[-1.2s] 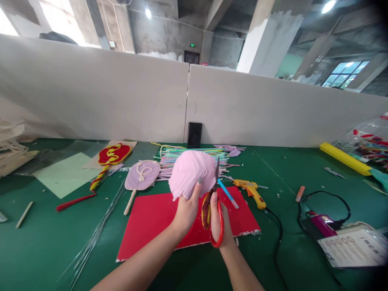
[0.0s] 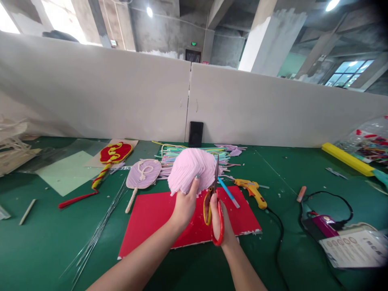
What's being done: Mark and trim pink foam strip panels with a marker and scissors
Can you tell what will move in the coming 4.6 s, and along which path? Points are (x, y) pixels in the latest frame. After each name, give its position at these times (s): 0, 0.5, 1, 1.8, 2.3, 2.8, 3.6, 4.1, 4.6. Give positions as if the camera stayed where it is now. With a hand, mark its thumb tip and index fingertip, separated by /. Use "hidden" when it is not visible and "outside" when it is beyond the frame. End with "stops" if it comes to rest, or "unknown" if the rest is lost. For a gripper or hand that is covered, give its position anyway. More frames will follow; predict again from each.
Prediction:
pink strip panel: (192, 171) (193, 170) (193, 171) (193, 171) (194, 171) (195, 171) (195, 172) (193, 172) (178, 209)
left hand: (201, 175)/(195, 167) (204, 177)/(198, 166) (205, 179)/(201, 168) (204, 177)/(199, 169) (206, 179)/(201, 168) (206, 182)/(202, 168) (207, 180)/(203, 169) (205, 179)/(200, 169) (193, 216)/(192, 208)

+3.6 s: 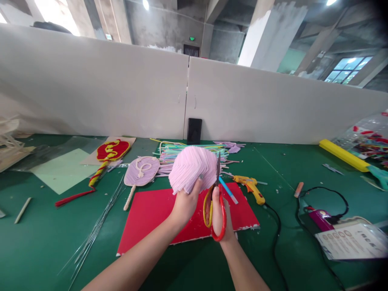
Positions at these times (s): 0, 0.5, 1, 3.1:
pink strip panel: (193, 169) (192, 168) (177, 206) (181, 214)
red and yellow handled scissors: (216, 197) (215, 195) hidden (215, 229)
left hand: (205, 177)/(202, 166) (203, 175)/(199, 165) (192, 213)/(190, 204) (189, 188)/(187, 196)

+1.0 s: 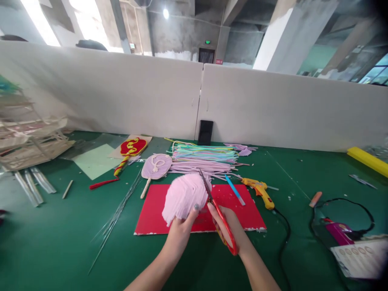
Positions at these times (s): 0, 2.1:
pink strip panel: (186, 198) (189, 206)
left hand: (199, 205)/(198, 199) (197, 183)/(195, 190)

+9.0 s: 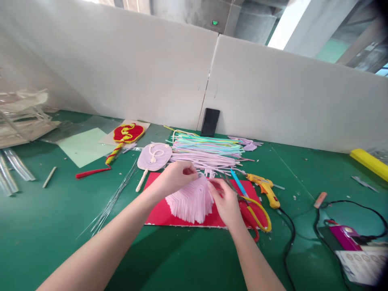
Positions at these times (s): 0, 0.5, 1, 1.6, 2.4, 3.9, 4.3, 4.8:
pink strip panel: (190, 198) (182, 203) stops
left hand: (198, 176)/(195, 179) (214, 179)/(208, 188) (214, 182)/(208, 191) (219, 182)/(211, 192) (218, 181)/(212, 189) (232, 189)/(219, 202) (227, 186)/(218, 200) (227, 185)/(215, 198)
right hand: (209, 183)/(207, 182) (220, 182)/(216, 180) (221, 184)/(217, 184) (221, 183)/(217, 188) (223, 182)/(217, 185) (226, 192)/(221, 183) (224, 188)/(219, 180) (224, 187)/(215, 180)

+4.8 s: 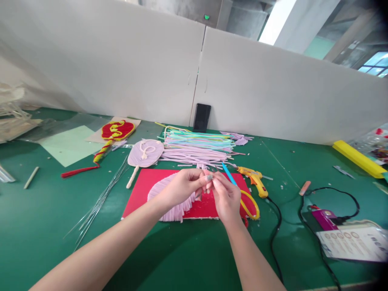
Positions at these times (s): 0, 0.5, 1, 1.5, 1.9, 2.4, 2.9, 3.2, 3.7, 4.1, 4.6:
red and yellow handled scissors: (240, 200) (240, 200) (240, 200) (240, 200) (240, 200) (240, 200) (240, 200) (240, 200) (240, 200) (235, 204) (232, 199)
left hand: (215, 176)/(204, 190) (213, 175)/(204, 189) (213, 174)/(201, 188) (210, 176)/(198, 189) (205, 176)/(195, 188) (208, 178)/(197, 188) (210, 177)/(197, 191) (208, 175)/(198, 189) (202, 189)/(197, 194) (176, 183)/(179, 187) (178, 182)/(173, 195)
right hand: (213, 179)/(204, 172) (211, 178)/(203, 173) (211, 175)/(202, 179) (206, 176)/(209, 176) (204, 176)/(206, 178) (205, 177)/(206, 180) (208, 176)/(207, 178) (209, 174)/(209, 175) (270, 190)/(265, 190) (244, 193)/(246, 205) (235, 203)/(235, 193)

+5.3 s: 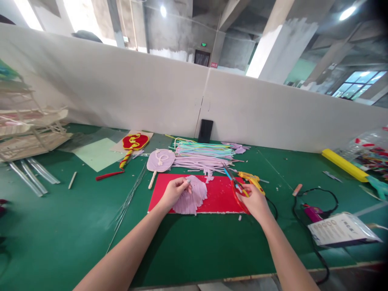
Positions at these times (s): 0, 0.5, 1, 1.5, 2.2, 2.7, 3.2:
red and yellow handled scissors: (239, 188) (222, 175) (225, 174) (234, 174) (242, 173) (245, 173) (252, 171)
small pink strip offcut: (209, 174) (209, 174) (209, 174) (209, 174) (210, 171) (213, 163) (263, 172)
left hand: (192, 180)/(189, 190) (191, 179)/(186, 191) (180, 180)/(178, 181) (200, 191)/(204, 187) (205, 176)/(211, 178) (211, 158)/(213, 158) (222, 165)/(221, 165)
right hand: (235, 192)/(240, 188) (215, 176)/(222, 175) (217, 179)/(223, 179) (227, 175)/(235, 175) (234, 172)/(239, 175) (238, 172)/(243, 174) (242, 172)/(246, 174)

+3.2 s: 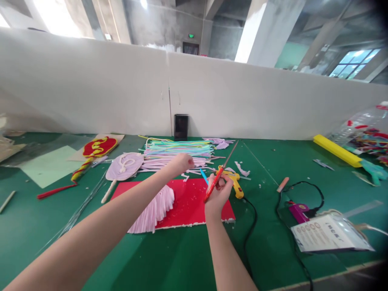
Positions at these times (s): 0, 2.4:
red and yellow handled scissors: (219, 174) (199, 180)
left hand: (195, 166)/(195, 166) (142, 195)/(140, 195)
right hand: (212, 174)/(219, 176) (190, 180)/(202, 180)

